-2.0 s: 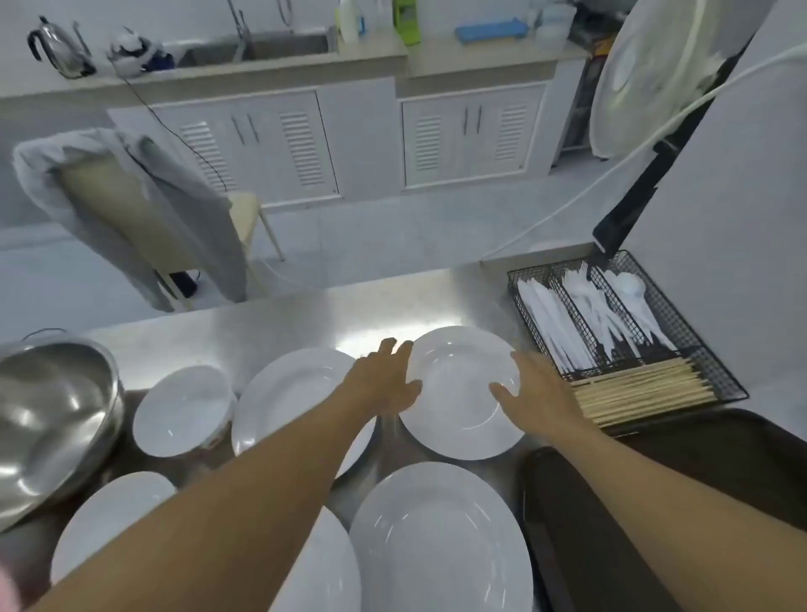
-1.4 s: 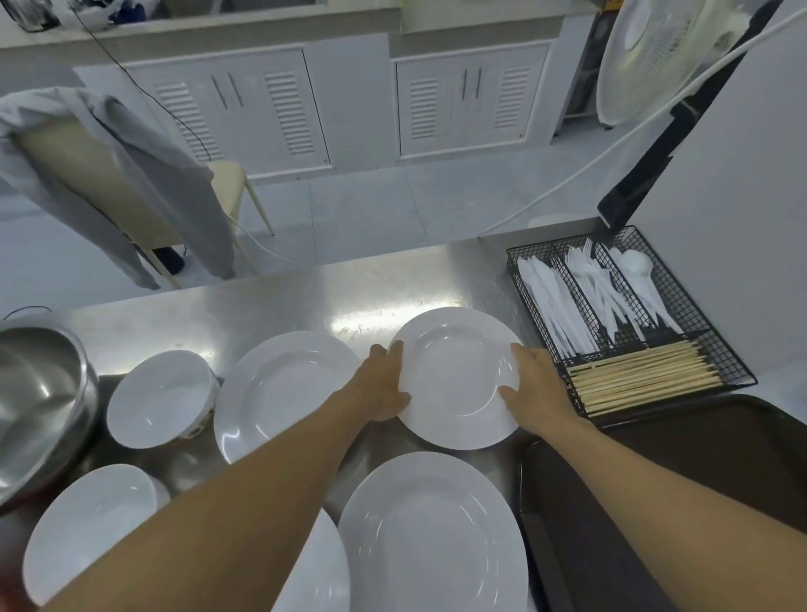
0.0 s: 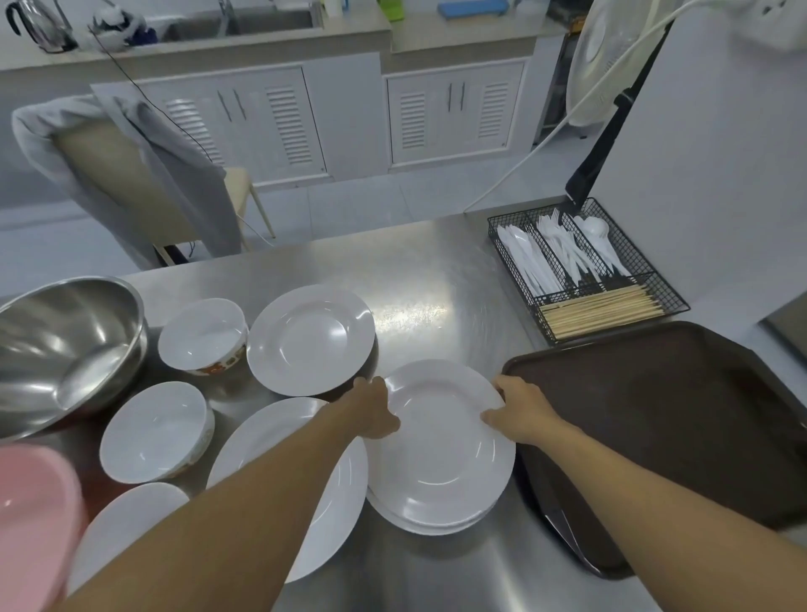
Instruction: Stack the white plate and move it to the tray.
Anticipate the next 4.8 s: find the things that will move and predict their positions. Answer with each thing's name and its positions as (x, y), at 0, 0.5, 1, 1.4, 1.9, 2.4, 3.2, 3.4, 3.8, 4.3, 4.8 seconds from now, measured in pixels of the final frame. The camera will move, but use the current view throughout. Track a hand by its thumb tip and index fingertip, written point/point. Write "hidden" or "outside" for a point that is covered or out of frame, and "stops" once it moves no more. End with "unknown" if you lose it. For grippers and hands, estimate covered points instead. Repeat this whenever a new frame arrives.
white plate: (439, 442) (461, 413) (381, 418) (339, 456) (333, 466) (340, 460) (352, 367) (349, 367) (353, 370) (378, 368) (452, 363)
left hand: (392, 417)/(375, 391) (416, 396)/(399, 362) (312, 410)/(298, 393) (253, 465)/(233, 437) (254, 476)/(225, 444) (265, 455)/(249, 425) (292, 333)/(267, 315) (295, 326)/(269, 307) (299, 330)/(277, 311) (324, 337)/(307, 316) (409, 338)/(397, 316)
right hand: (486, 411)/(487, 406) (504, 369)/(501, 364) (403, 375)/(402, 376) (340, 418)/(342, 420) (331, 426)/(342, 397) (351, 415)/(335, 397) (361, 303)/(355, 291) (359, 298)/(352, 289) (371, 307)/(360, 296) (406, 313)/(393, 300) (504, 331)/(496, 309)

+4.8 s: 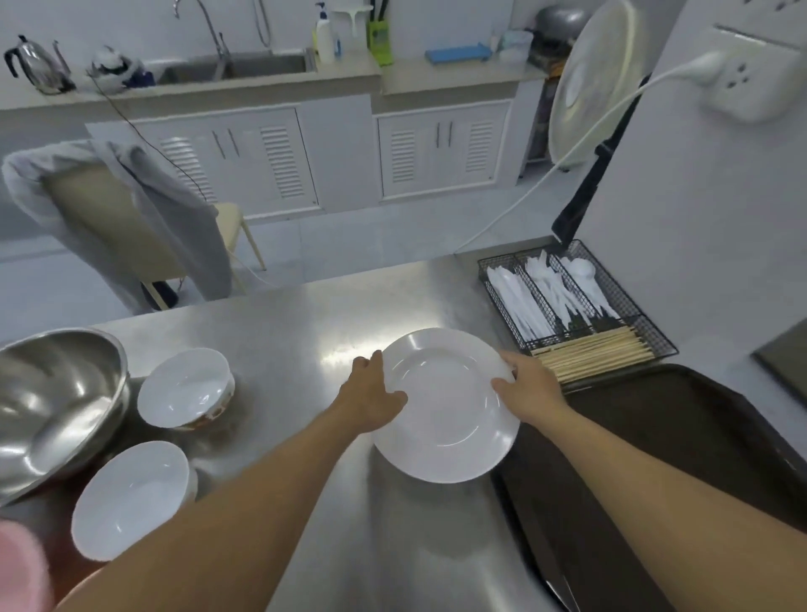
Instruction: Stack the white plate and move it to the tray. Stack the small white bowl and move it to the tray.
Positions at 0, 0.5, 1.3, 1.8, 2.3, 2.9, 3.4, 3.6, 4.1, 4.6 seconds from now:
white plate: (444, 404) (575, 455) (613, 484) (572, 479) stops
small white bowl: (187, 389) (187, 389) (187, 389) (187, 389) (187, 389) (187, 389) (187, 389) (187, 389) (189, 389) (141, 433)
left hand: (400, 393)/(387, 369) (523, 429)/(511, 396) (562, 458)/(548, 412) (544, 393)/(526, 357) (423, 351)/(398, 316) (249, 380)/(225, 357) (167, 428)/(149, 408) (168, 426)/(152, 409) (152, 438)/(147, 434) (90, 504)/(83, 496)
right hand: (496, 381)/(487, 357) (627, 440)/(622, 414) (664, 479)/(662, 462) (602, 394)/(626, 373) (478, 337)/(498, 310) (309, 348)/(333, 317) (213, 392)/(235, 362) (195, 400)/(212, 375) (189, 400)/(217, 373) (135, 456)/(172, 417)

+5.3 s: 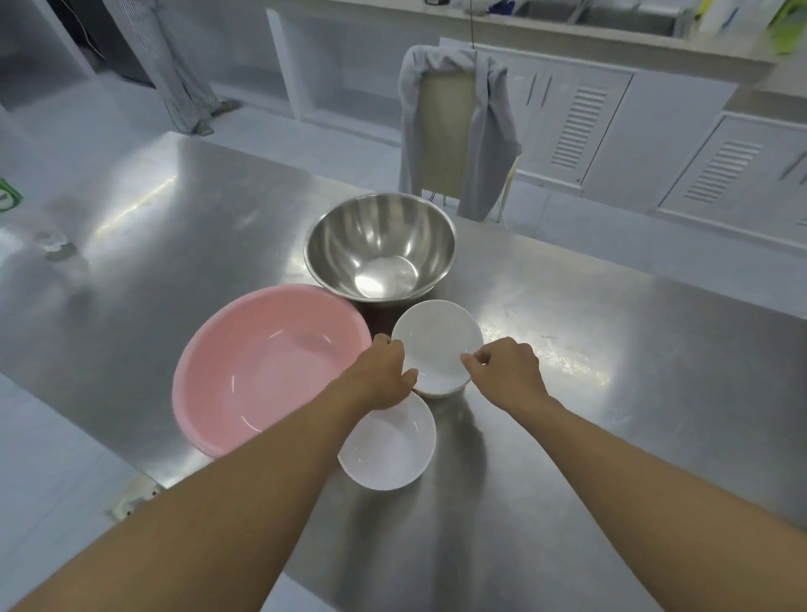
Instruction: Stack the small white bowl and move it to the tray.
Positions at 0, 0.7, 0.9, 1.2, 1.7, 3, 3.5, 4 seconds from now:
small white bowl: (436, 346) (441, 353) (442, 354) (439, 346) (403, 383) (514, 414) (732, 482) outside
small white bowl: (440, 392) (441, 397) (442, 398) (442, 393) (409, 439) (508, 469) (696, 528) outside
small white bowl: (387, 442) (387, 442) (387, 442) (387, 442) (387, 442) (499, 471) (680, 527) outside
left hand: (413, 369)/(395, 363) (420, 362)/(406, 339) (425, 361)/(409, 340) (417, 351)/(403, 336) (379, 388)/(358, 361) (495, 423)/(495, 384) (709, 472)/(713, 407) outside
right hand: (471, 356)/(487, 386) (481, 357)/(480, 349) (483, 360)/(480, 357) (482, 344)/(480, 346) (440, 377)/(451, 388) (572, 423)/(548, 415) outside/(791, 493) outside

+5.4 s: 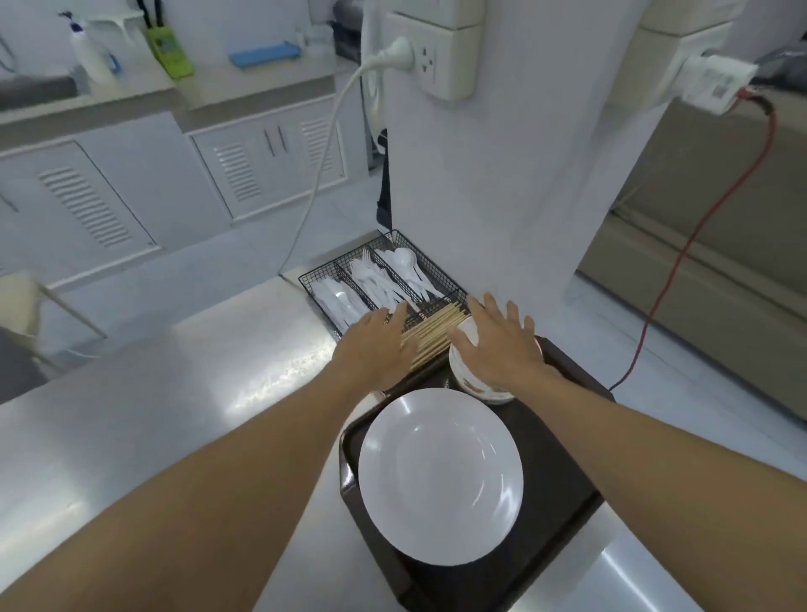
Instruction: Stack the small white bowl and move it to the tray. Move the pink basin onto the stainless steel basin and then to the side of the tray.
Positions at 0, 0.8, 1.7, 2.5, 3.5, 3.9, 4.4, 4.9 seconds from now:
left hand: (417, 333)/(403, 297) outside outside unknown
right hand: (452, 326)/(472, 295) (88, 433)/(138, 377) outside outside outside outside outside outside

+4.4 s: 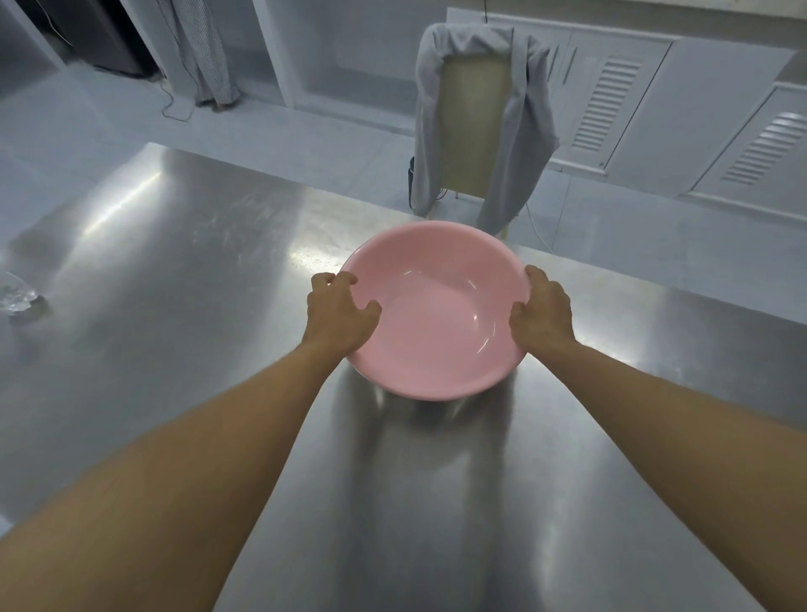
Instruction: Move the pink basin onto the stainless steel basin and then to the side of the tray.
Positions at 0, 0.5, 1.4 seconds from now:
pink plastic basin: (434, 310) (496, 350) outside
left hand: (373, 303)/(354, 279) (429, 330)/(406, 297) outside/(779, 381)
right hand: (524, 305)/(528, 271) (603, 351)/(603, 314) outside

